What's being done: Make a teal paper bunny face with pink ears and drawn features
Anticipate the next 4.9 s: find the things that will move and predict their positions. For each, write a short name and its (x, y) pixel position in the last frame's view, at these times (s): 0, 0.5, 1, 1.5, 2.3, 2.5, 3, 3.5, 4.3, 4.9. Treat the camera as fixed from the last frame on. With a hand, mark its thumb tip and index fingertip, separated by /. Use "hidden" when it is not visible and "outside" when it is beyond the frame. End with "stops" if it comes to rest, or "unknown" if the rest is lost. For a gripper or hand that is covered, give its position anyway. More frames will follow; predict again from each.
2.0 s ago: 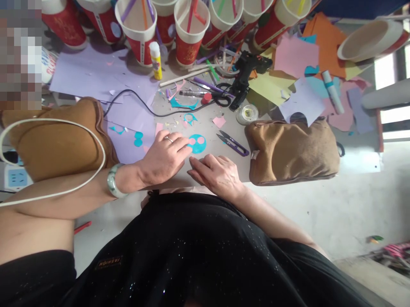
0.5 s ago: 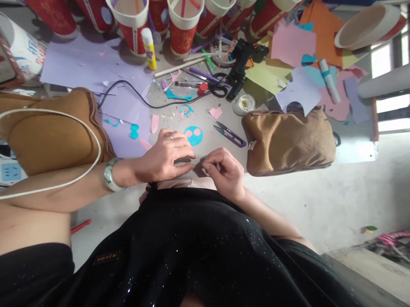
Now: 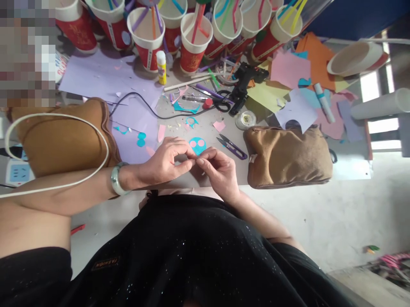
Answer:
tiny pink paper mouth piece: (196, 159) (196, 159) (195, 157) (196, 157) (213, 152) (215, 151) (210, 154) (205, 142) (207, 147) (209, 147)
left hand: (194, 159)/(194, 162) (196, 157)/(193, 163) (196, 156)/(195, 160) (194, 155)/(192, 161) (196, 164)/(195, 159) (194, 166)/(192, 156) stops
right hand: (196, 158)/(200, 163) (201, 162)/(197, 161) (198, 164)/(192, 158) (202, 157)/(201, 159) (212, 149)/(214, 154) (217, 149)/(218, 155) (213, 155)/(212, 159) (213, 149)/(211, 151) stops

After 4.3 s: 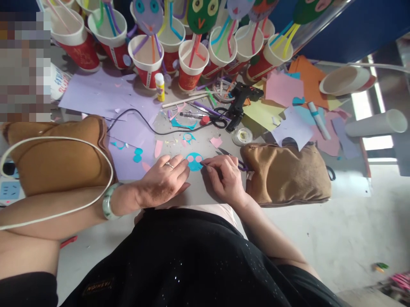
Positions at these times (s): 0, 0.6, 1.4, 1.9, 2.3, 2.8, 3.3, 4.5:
tiny pink paper mouth piece: (202, 164) (205, 164) (194, 168) (194, 167) (193, 167) (194, 167) (195, 167) hidden
right hand: (209, 167)/(207, 170) (208, 164)/(208, 168) (190, 166)/(203, 174) (194, 165)/(203, 173) (194, 166)/(203, 173) (197, 167)/(202, 173) (203, 173)/(204, 169) (188, 190)/(195, 172)

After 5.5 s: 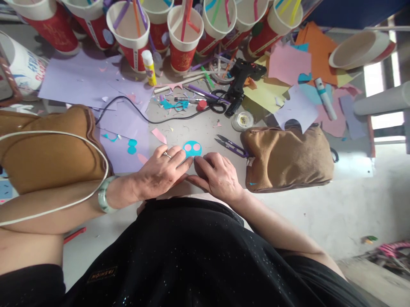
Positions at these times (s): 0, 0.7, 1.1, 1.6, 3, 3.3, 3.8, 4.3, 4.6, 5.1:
left hand: (187, 168)/(192, 157) (187, 166)/(184, 163) (186, 165)/(182, 163) (186, 166)/(182, 163) (185, 164)/(185, 162) (184, 164)/(188, 159) (186, 166)/(192, 158) (187, 165)/(192, 158) (187, 166)/(192, 158) (187, 165)/(187, 160)

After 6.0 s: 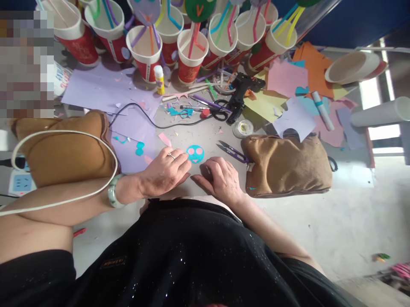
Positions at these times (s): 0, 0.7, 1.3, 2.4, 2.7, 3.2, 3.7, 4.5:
left hand: (189, 170)/(185, 166) (187, 177)/(182, 181) (191, 177)/(185, 179) (193, 188)/(183, 186) (194, 185)/(184, 185) (187, 180)/(190, 182) (192, 178)/(196, 165) (192, 182)/(196, 160)
right hand: (194, 176)/(202, 167) (204, 168)/(205, 171) (204, 168)/(204, 171) (200, 176)/(203, 178) (207, 180)/(208, 184) (220, 180)/(222, 187) (211, 191)/(213, 194) (217, 187)/(219, 190)

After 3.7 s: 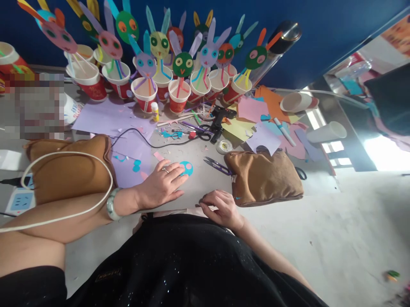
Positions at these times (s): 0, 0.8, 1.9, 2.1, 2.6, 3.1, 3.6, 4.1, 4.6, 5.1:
left hand: (184, 190)/(187, 178) (184, 194)/(188, 173) (183, 184)/(187, 174) (182, 183)/(186, 174) (183, 194)/(179, 189) (180, 193)/(181, 188) (183, 196)/(188, 184) (182, 196)/(188, 183) (183, 192)/(186, 182) (181, 191)/(186, 176)
right hand: (202, 201)/(203, 203) (207, 197)/(208, 199) (240, 130)/(242, 133) (233, 127)/(235, 126) (192, 159)/(194, 159) (194, 170)/(190, 170) (216, 164)/(222, 159) (213, 158)/(216, 157) (246, 157)/(248, 157) (241, 145)/(245, 154)

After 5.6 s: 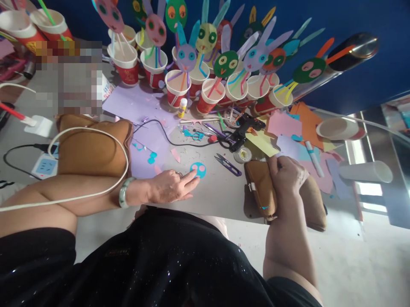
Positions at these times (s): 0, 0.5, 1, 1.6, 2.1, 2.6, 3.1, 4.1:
left hand: (190, 193)/(196, 179) (191, 194)/(196, 180) (189, 193)/(195, 179) (190, 196)/(191, 192) (192, 194)/(199, 183) (189, 196)/(186, 198) (189, 198)/(184, 200) (185, 201)/(180, 205)
right hand: (271, 157)/(279, 169) (279, 158)/(285, 168) (229, 168)/(234, 173) (209, 168)/(208, 169) (211, 169)/(207, 171) (207, 170)/(207, 173) (208, 170)/(203, 171) (180, 155)/(181, 155)

